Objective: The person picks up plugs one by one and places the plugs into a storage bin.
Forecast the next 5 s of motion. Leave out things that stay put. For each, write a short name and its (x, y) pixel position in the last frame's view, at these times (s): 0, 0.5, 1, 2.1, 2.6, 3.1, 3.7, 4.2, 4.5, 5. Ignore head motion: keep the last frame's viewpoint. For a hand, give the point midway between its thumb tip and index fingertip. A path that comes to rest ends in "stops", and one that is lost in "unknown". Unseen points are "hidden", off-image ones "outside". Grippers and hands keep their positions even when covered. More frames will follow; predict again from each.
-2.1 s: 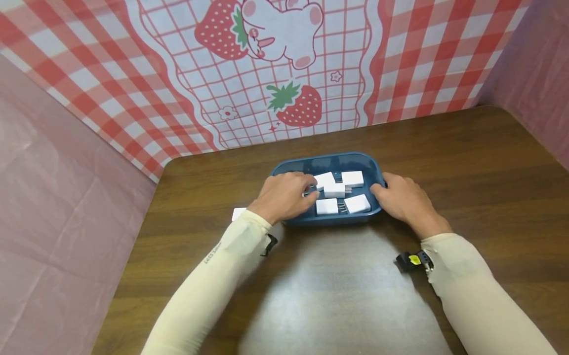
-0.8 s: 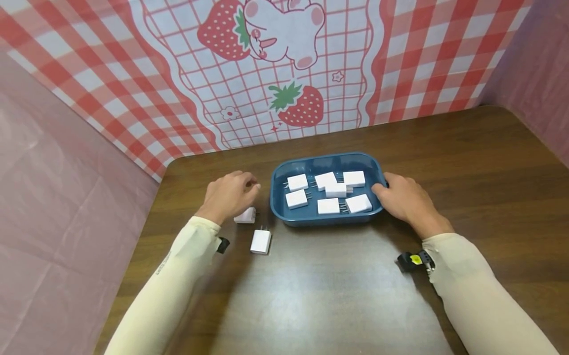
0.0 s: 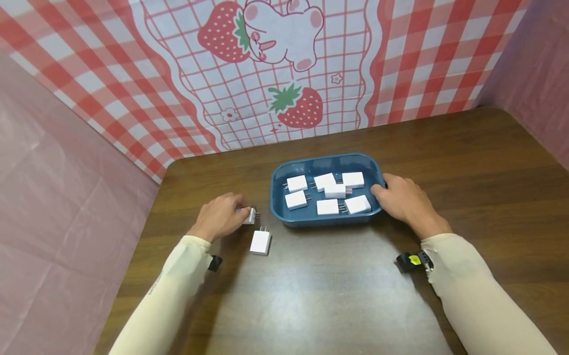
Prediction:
white USB charger plug: (249, 216) (247, 215) (244, 216) (247, 209) (250, 200) (253, 194) (267, 191) (285, 193) (293, 197) (298, 205)
left hand: (255, 206) (257, 213) (255, 216) (256, 211) (258, 201) (262, 194) (276, 190) (295, 191) (301, 197) (303, 201)

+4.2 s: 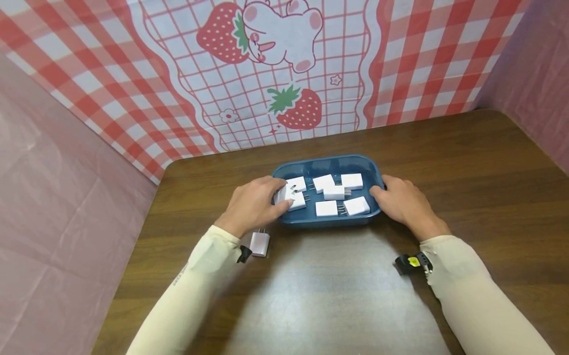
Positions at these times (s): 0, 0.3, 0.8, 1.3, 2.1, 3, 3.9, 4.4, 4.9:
white USB charger plug: (284, 194) (291, 198) (297, 207) stops
left hand: (294, 192) (300, 198) (302, 202) (299, 199) (276, 199) (260, 222) (266, 237) (270, 238) (263, 236)

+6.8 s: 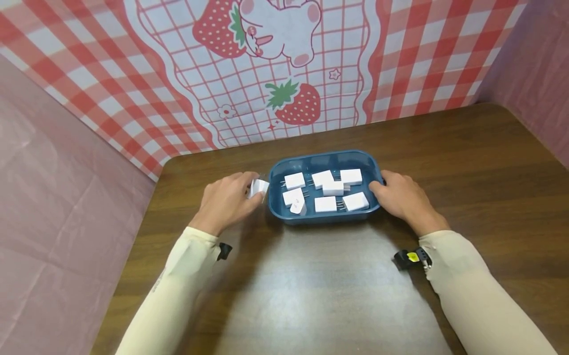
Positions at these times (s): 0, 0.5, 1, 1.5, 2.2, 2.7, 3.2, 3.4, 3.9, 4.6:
white USB charger plug: (259, 188) (281, 179) (298, 178) (307, 180) (315, 187) stops
left hand: (267, 184) (289, 177) (306, 174) (315, 175) (319, 173) (314, 174) (303, 173) (296, 173) (269, 172) (264, 174)

